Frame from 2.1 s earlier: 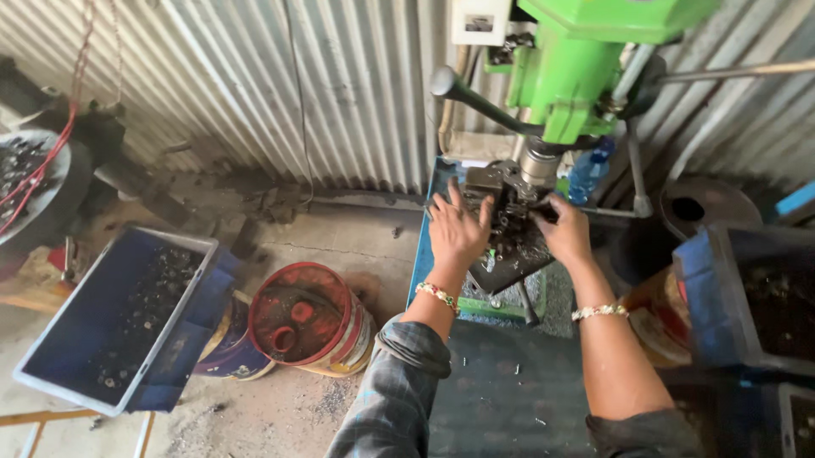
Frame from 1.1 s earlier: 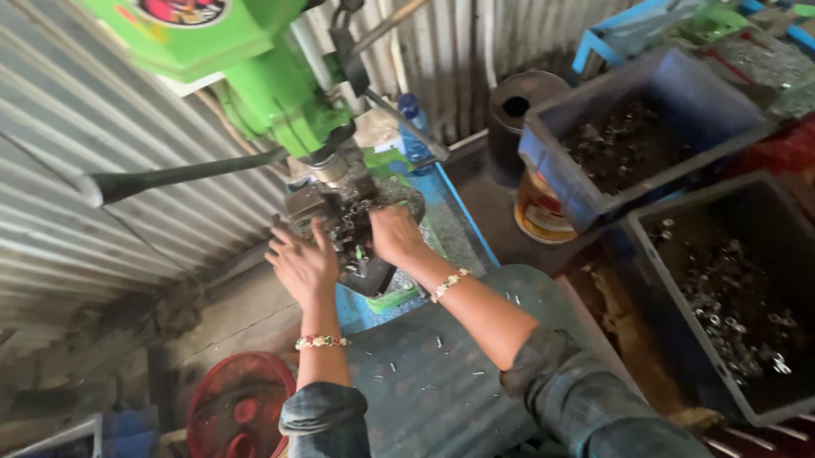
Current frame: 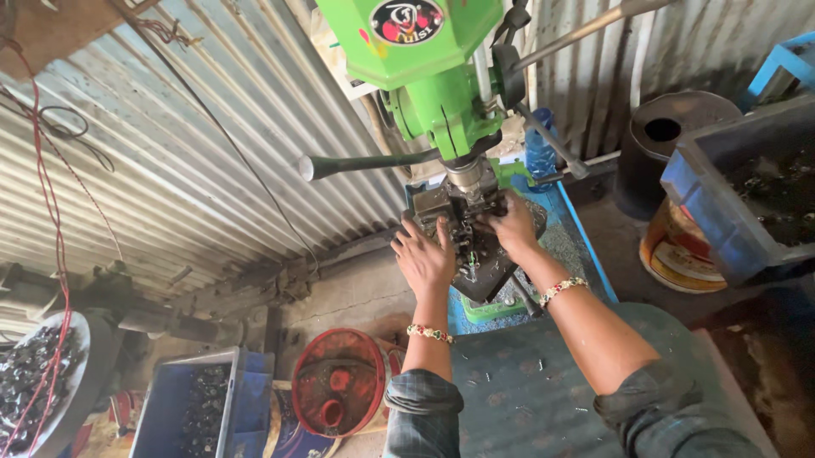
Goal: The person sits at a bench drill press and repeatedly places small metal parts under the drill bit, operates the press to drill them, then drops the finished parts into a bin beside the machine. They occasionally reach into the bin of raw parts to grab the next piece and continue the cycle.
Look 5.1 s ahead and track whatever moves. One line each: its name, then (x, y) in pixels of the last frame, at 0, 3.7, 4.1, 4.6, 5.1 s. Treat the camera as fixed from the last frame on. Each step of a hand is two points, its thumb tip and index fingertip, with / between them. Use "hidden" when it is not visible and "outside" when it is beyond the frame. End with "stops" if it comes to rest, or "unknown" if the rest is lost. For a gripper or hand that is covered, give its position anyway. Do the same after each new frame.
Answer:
drill press feed handle: (573, 34) (559, 131) (562, 39) stops
small metal part: (479, 218) hidden hidden (488, 200) (621, 185)
left hand: (442, 216)/(399, 215) (465, 183)/(459, 160) (436, 241)/(421, 225) (445, 215)/(402, 212) (445, 215)/(404, 211)
right hand: (477, 211)/(484, 194) (610, 174)/(593, 160) (547, 219)/(543, 204) (487, 207)/(490, 188) (607, 184)/(610, 178)

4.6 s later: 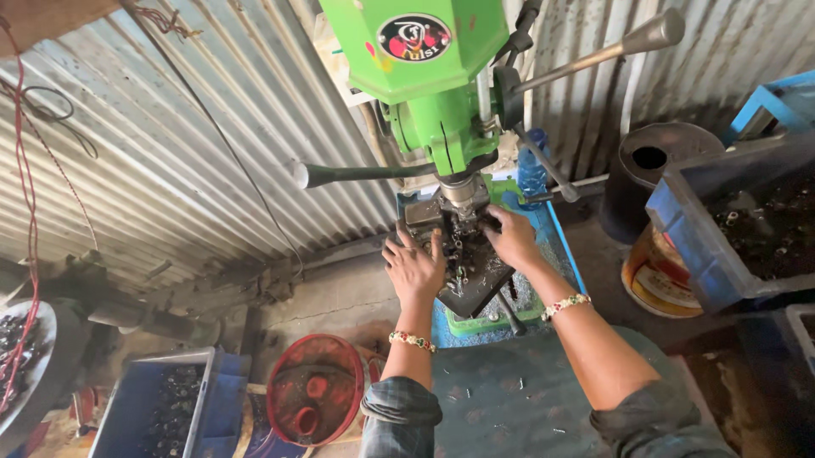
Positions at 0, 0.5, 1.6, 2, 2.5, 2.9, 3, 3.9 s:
drill press feed handle: (579, 65) (579, 65) (579, 65) (579, 65) (579, 65) (582, 129) (578, 129) (592, 129)
small metal part: (481, 220) (616, 216) hidden hidden hidden hidden hidden hidden
left hand: (437, 232)/(393, 226) (438, 233)/(395, 225) (437, 231)/(398, 224) (435, 230)/(390, 225) (423, 225)/(405, 212) stops
right hand: (480, 226)/(484, 207) (603, 214)/(606, 208) (479, 234)/(476, 228) (480, 222)/(479, 216) (658, 116)/(647, 104) (668, 107)/(598, 141) (664, 120)/(598, 158) (674, 156)/(609, 188)

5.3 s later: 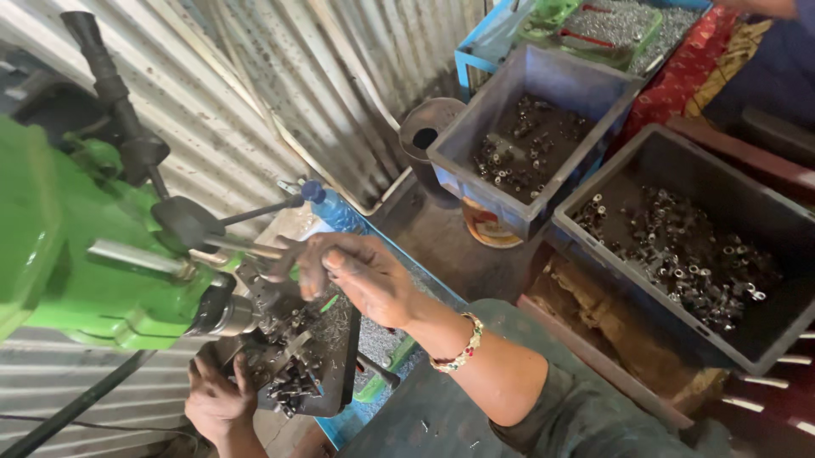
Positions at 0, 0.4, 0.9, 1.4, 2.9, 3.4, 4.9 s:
drill press feed handle: (255, 251) (204, 193) (204, 193) (204, 193) (204, 193) (204, 193) (232, 206)
small metal part: hidden hidden hidden hidden (319, 311) (306, 328) hidden
left hand: (242, 351)/(209, 347) (242, 358)/(201, 366) (256, 371)/(232, 362) (258, 365)/(212, 369) (259, 360)/(217, 378) (258, 361)/(219, 380) (248, 348)/(216, 351)
right hand: (338, 255)/(324, 288) (362, 278)/(353, 252) (298, 330)/(293, 297) (298, 336)/(293, 324) (335, 302)/(312, 288) (305, 324)/(303, 312) (289, 185)/(252, 237)

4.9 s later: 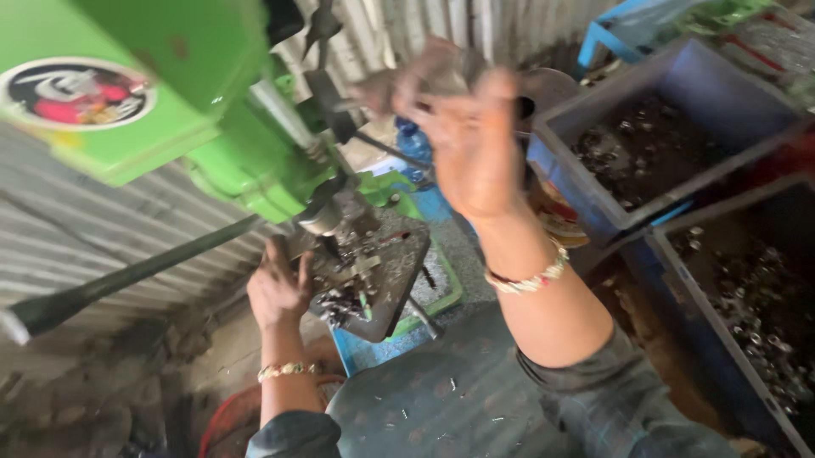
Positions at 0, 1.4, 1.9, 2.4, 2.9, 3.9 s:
drill press feed handle: (388, 94) (427, 96) (446, 102) (447, 111) (445, 116) (387, 40)
left hand: (309, 251)/(278, 242) (313, 238)/(270, 228) (312, 239)/(270, 229) (312, 239)/(272, 230) (311, 239)/(273, 230) (325, 258)/(274, 268)
right hand: (506, 83)/(420, 133) (511, 136)/(492, 175) (539, 137)/(494, 170) (540, 147)/(486, 179) (544, 147)/(484, 183) (365, 237)/(366, 210)

